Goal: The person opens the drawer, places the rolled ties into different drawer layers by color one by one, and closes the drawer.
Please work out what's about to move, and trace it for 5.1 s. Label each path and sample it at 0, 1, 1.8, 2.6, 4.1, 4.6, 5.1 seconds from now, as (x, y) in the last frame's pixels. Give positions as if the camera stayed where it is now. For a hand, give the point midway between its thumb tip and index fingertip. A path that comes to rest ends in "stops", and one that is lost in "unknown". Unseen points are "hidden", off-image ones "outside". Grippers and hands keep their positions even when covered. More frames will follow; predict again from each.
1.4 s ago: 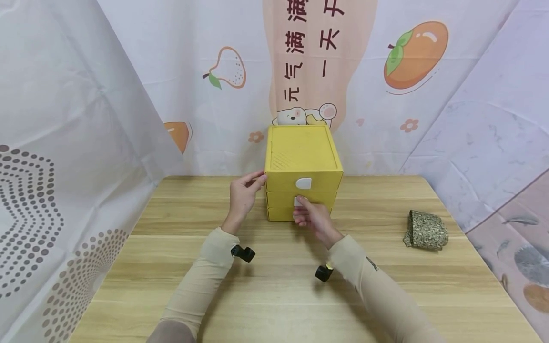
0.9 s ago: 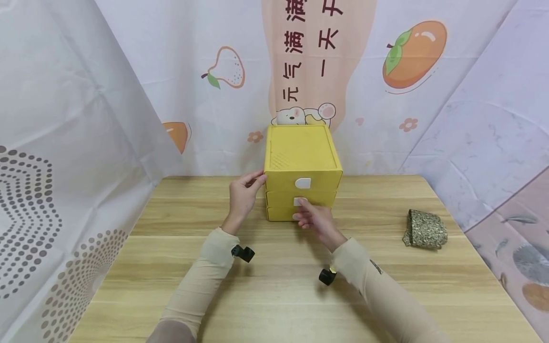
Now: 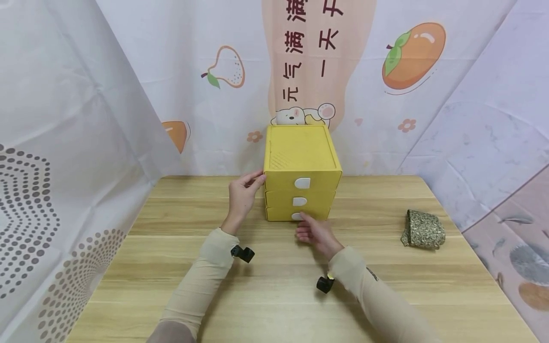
yellow drawer with white handle: (298, 215) (298, 215) (298, 219) (299, 226) (301, 236) stops
right hand: (297, 221) (295, 217) (294, 222) (297, 235) (298, 256) (301, 264) (316, 266)

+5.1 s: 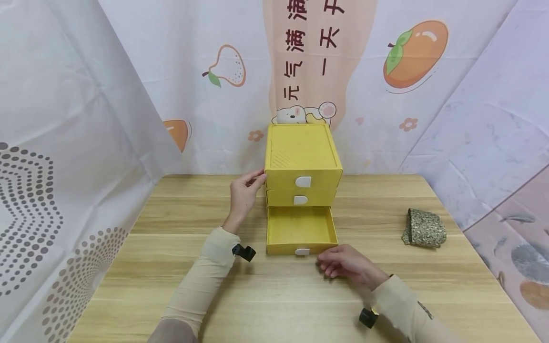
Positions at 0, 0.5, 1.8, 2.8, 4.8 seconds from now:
rolled green floral tie: (425, 229) (425, 229) (425, 229) (425, 229) (418, 238)
right hand: (317, 264) (333, 267) (380, 221) (415, 209) (428, 229)

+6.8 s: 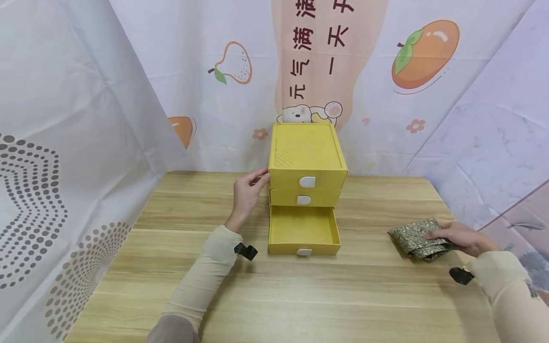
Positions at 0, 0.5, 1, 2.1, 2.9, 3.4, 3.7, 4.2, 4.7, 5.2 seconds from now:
rolled green floral tie: (419, 239) (412, 231) (402, 223) (374, 217) (351, 214) (335, 216) (330, 216) (319, 218) (307, 221) (301, 225)
right hand: (427, 241) (417, 233) (408, 223) (380, 217) (356, 214) (340, 214) (333, 217) (323, 220) (315, 219) (308, 224)

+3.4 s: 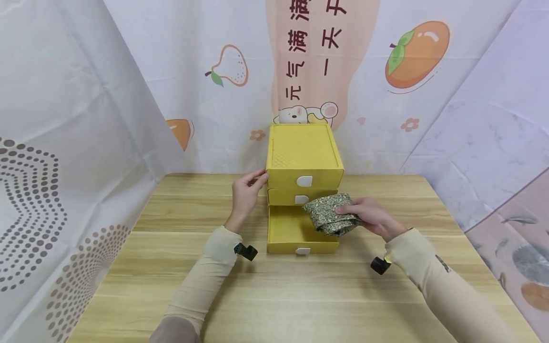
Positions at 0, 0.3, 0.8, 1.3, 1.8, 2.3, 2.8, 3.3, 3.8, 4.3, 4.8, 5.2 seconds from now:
rolled green floral tie: (332, 214) (328, 215) (317, 217) (305, 219) (298, 223) (297, 226) (298, 226) stops
right hand: (337, 213) (330, 215) (320, 219) (312, 218) (305, 223) (306, 224) (308, 225) (311, 229) (313, 234) (315, 239) (315, 248) (312, 256)

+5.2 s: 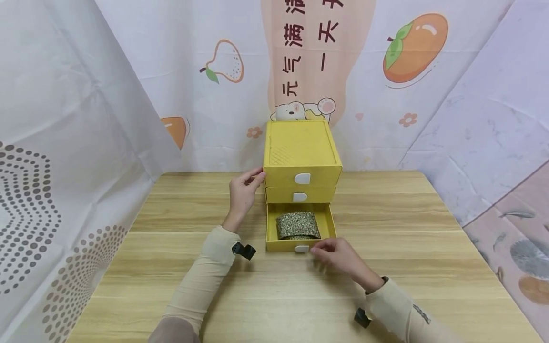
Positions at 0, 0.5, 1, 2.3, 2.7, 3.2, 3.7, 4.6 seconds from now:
yellow drawer with white handle: (301, 239) (301, 239) (301, 239) (300, 229) (300, 222) (298, 216) (299, 211) hidden
right hand: (310, 254) (304, 262) (299, 259) (295, 238) (294, 230) (294, 222) (294, 216) unknown

